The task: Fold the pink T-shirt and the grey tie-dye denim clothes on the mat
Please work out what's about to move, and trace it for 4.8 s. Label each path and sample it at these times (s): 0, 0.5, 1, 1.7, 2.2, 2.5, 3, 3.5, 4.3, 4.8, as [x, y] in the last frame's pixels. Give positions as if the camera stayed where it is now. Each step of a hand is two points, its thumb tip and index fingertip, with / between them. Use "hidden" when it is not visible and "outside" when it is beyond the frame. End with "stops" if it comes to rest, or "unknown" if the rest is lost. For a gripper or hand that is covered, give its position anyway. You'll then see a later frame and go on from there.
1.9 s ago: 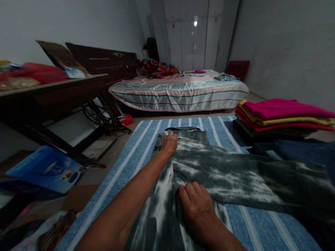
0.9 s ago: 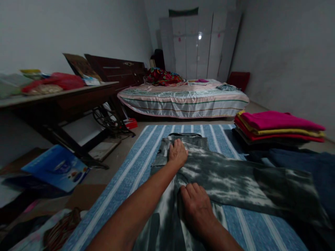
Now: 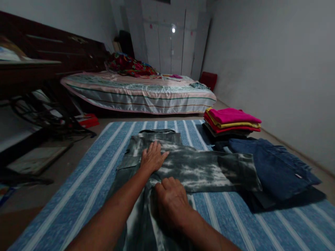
grey tie-dye denim jacket: [165, 176] [166, 177] [165, 179] [166, 178] [164, 177] [164, 178] [165, 179] [164, 179] [165, 187] [164, 187]
left hand: [167, 152]/[159, 145] [169, 154]/[159, 145] [170, 155]/[160, 146] [171, 153]/[160, 146] [171, 153]/[160, 146] [165, 157]/[162, 151] [161, 174]/[160, 158] [158, 169]/[161, 159] [154, 171]/[162, 159] [158, 167]/[162, 159]
right hand: [161, 195]/[159, 195] [167, 194]/[164, 196] [159, 193]/[156, 194] [157, 196]/[153, 189] [157, 194]/[153, 190] [157, 196]/[154, 191] [159, 191]/[155, 190] [162, 184]/[159, 185] [159, 171]/[157, 171] [161, 174]/[160, 175]

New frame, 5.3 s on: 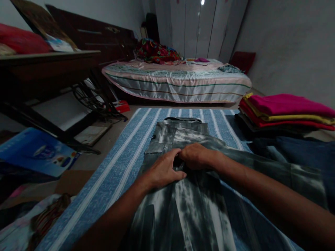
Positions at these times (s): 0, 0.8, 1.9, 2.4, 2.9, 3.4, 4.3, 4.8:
grey tie-dye denim jacket: [188, 176] [185, 171] stops
left hand: [182, 173]/[185, 155] [176, 160]/[177, 161] [176, 158]/[177, 158] [175, 157]/[175, 154] stops
right hand: [188, 163]/[183, 163] [188, 91]/[187, 95] [201, 132]/[199, 131] [202, 138]/[200, 139] [203, 138]/[200, 138] [200, 136]/[199, 137] [201, 139]/[199, 141] [200, 141]/[199, 142]

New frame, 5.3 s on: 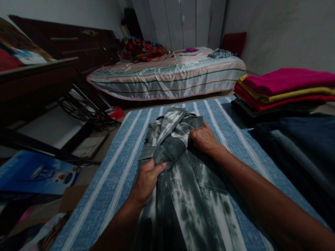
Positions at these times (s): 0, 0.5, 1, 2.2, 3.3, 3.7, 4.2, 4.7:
grey tie-dye denim jacket: [182, 174] [182, 175] [181, 174] [182, 174] [177, 169] [176, 166] [180, 169] [187, 172]
left hand: [168, 163]/[170, 158] [168, 163]/[170, 161] [168, 163]/[170, 158] [172, 165]/[172, 165] [170, 162]/[173, 164] [169, 163]/[172, 169] [180, 176]/[180, 173] [190, 194]/[185, 176]
right hand: [194, 137]/[193, 138] [195, 133]/[194, 135] [198, 133]/[195, 131] [200, 128]/[196, 128] [193, 127]/[194, 131] [177, 115]/[180, 114] unknown

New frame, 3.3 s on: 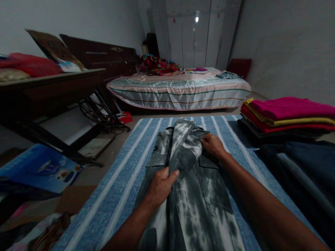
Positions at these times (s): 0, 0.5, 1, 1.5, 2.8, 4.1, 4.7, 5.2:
grey tie-dye denim jacket: [184, 180] [183, 176] [188, 179] [195, 183] [193, 183] [188, 179] stops
left hand: [180, 171]/[182, 174] [178, 172]/[180, 178] [188, 186]/[188, 184] [196, 206]/[192, 187] [203, 221]/[197, 186] [204, 211]/[198, 188] stops
right hand: [201, 139]/[201, 143] [187, 126]/[190, 126] unknown

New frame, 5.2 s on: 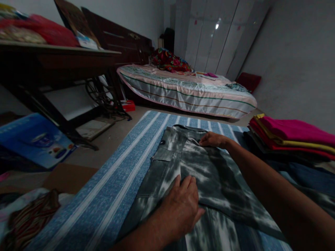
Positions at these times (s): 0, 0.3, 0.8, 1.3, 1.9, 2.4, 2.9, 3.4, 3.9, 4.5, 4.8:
grey tie-dye denim jacket: [191, 181] [191, 181] [191, 181] [191, 181] [192, 182] [192, 182] [193, 182] [196, 190] [198, 195] [197, 198] [195, 194]
left hand: [206, 211]/[199, 187] [206, 211]/[199, 186] [206, 211]/[199, 186] [206, 212]/[199, 187] [195, 204]/[199, 193] [195, 203]/[199, 202] [197, 206]/[199, 203] [199, 186]/[202, 186] [193, 181]/[199, 174] [181, 199]/[186, 189] [181, 201]/[186, 185]
right hand: [200, 147]/[201, 148] [200, 146]/[201, 148] [200, 148]/[201, 148] [201, 142]/[201, 144] [198, 143]/[202, 147] [198, 144]/[203, 147] [203, 144]/[207, 144] [203, 167]/[203, 163] [199, 195]/[199, 179] [192, 195]/[186, 189] [193, 195]/[185, 186]

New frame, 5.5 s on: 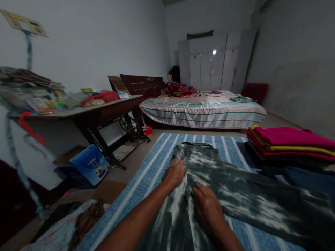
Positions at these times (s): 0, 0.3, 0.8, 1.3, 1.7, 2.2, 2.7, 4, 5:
grey tie-dye denim jacket: [199, 192] [199, 187] [200, 185] [200, 184] [201, 186] [201, 185] [201, 184] [202, 185] [205, 186]
left hand: [184, 167]/[185, 163] [191, 156]/[186, 152] [192, 156]/[187, 152] [185, 154]/[186, 154] [186, 156]/[185, 154] [188, 155]/[186, 149] [188, 154]/[186, 149] [195, 153]/[186, 149] [198, 160]/[193, 153]

